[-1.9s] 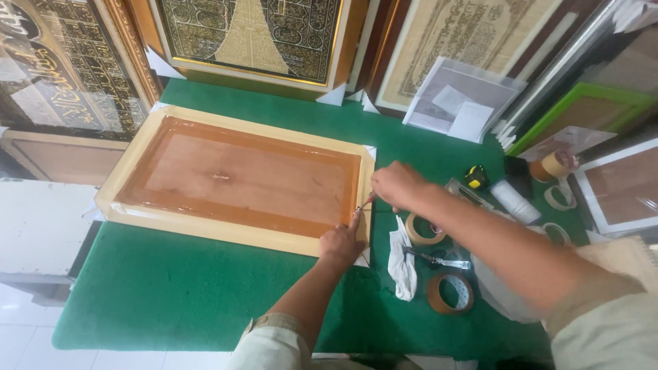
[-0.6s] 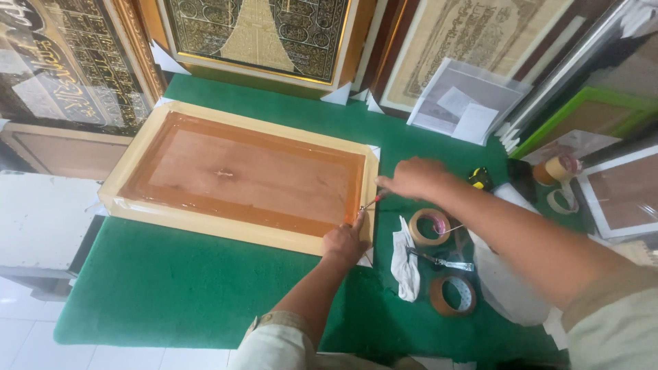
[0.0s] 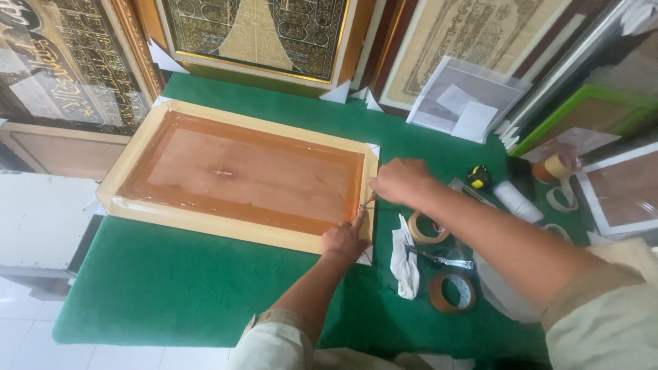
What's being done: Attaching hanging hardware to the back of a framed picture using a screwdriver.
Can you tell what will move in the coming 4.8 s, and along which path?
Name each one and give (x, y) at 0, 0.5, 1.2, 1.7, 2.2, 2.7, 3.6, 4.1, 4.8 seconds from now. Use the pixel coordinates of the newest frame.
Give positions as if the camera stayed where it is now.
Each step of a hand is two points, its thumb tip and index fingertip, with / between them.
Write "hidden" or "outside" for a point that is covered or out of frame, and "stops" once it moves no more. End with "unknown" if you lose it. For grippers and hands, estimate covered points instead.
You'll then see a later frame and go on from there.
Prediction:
right hand: (368, 179)/(389, 186) (373, 186)/(386, 196) (376, 186)/(386, 193) (372, 199)/(385, 209) (380, 201)/(375, 205) (393, 194)/(370, 202) (382, 201)/(379, 202) (388, 195)/(381, 199) (390, 191)/(376, 192)

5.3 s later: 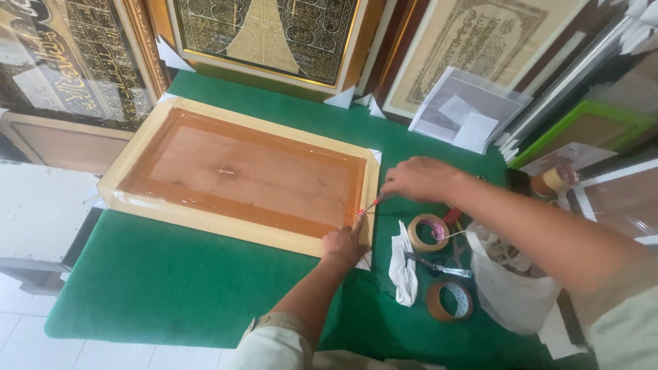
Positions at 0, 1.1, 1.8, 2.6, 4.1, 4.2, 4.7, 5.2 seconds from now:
right hand: (395, 189)/(385, 195) (384, 189)/(400, 181) (385, 196)/(373, 181) (385, 201)/(376, 207) (383, 197)/(391, 204) (389, 199)/(395, 206) (383, 190)/(390, 201) (383, 199)/(378, 202)

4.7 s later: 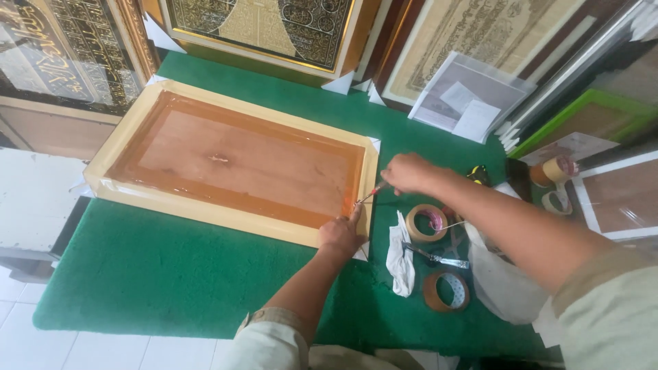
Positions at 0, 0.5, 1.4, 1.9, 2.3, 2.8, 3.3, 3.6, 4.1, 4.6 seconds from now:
red and black screwdriver: (375, 190) (372, 191) (375, 190) (375, 190) (373, 193) (373, 190) (376, 191) (400, 189) (336, 201) (322, 217)
light wooden picture frame with brown backing: (239, 163) (239, 163) (239, 163) (239, 163) (239, 163) (239, 163) (239, 163) (241, 164) (238, 165) (246, 202)
left hand: (366, 240)/(360, 206) (366, 241)/(360, 207) (366, 240)/(357, 204) (365, 240)/(355, 204) (366, 240)/(355, 205) (367, 241)/(356, 204) (368, 241)/(357, 203) (311, 217)/(306, 187) (207, 203)/(204, 184) (227, 235)/(230, 239)
right hand: (382, 178)/(390, 189) (383, 187)/(377, 190) (383, 179)/(398, 191) (383, 177)/(386, 188) (392, 188)/(374, 195) (394, 185)/(376, 175) (383, 176)/(384, 188) (412, 200)/(403, 209) (326, 220)/(324, 226) (298, 220)/(306, 229)

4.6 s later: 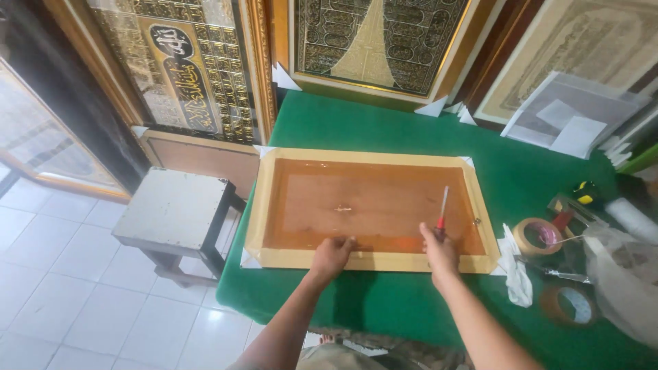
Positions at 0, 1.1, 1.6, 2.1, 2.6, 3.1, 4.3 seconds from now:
red and black screwdriver: (440, 223) (336, 220) (243, 188) (262, 185) (302, 229) (444, 309) outside
small metal hanger: hidden hidden hidden (247, 209) (266, 203) stops
left hand: (356, 237)/(353, 242) (293, 226)/(311, 223) (204, 197)/(216, 202) (206, 182)/(235, 194) (288, 220)/(299, 226) (441, 311)/(459, 320) outside
right hand: (419, 225)/(422, 235) (319, 229)/(326, 232) (231, 196)/(239, 206) (246, 187)/(257, 199) (297, 235)/(302, 227) (442, 319)/(446, 309) outside

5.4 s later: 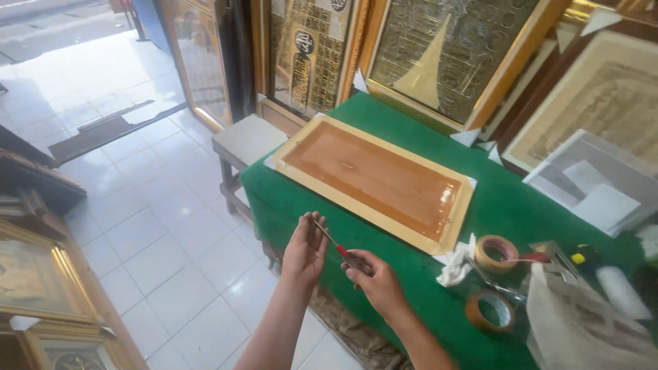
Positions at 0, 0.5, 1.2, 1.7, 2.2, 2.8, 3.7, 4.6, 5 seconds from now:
red and black screwdriver: (342, 252) (258, 193) (329, 147) (312, 129) (290, 114) (285, 110) (281, 104) (281, 103) (277, 100)
left hand: (304, 219)/(310, 215) (236, 164)/(248, 168) (325, 142)/(326, 147) (313, 136)/(310, 138) (294, 126)/(297, 132) (293, 128)/(295, 132) (291, 126)/(292, 129) (283, 155)/(293, 139) (284, 151)/(290, 145)
right hand: (347, 270)/(344, 254) (262, 203)/(262, 200) (333, 155)/(339, 154) (316, 136)/(319, 131) (293, 116)/(294, 116) (287, 111)/(289, 112) (286, 101)/(284, 107) (288, 104)/(288, 101) (276, 88)/(284, 104)

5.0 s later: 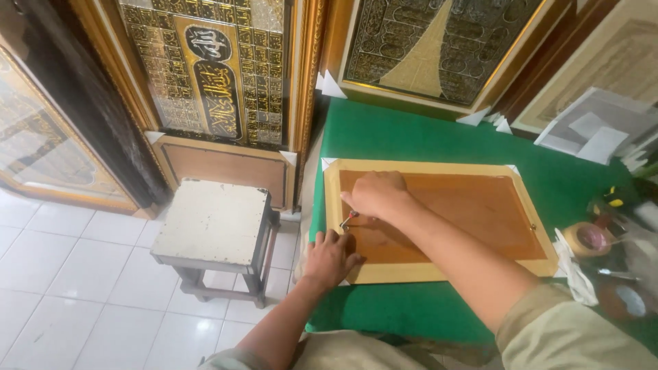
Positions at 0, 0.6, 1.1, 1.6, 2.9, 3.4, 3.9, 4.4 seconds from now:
left hand: (359, 258)/(349, 239) (345, 258)/(341, 230) (348, 258)/(345, 228) (348, 259)/(344, 231) (349, 260)/(345, 231) (348, 262)/(345, 231) (353, 272)/(345, 232) (348, 261)/(345, 231)
right hand: (342, 197)/(365, 214) (349, 197)/(351, 212) (342, 206)/(357, 216) (358, 205)/(361, 209) (355, 193)/(361, 206) (352, 193)/(364, 207) (351, 197)/(359, 207) (358, 209)/(351, 212)

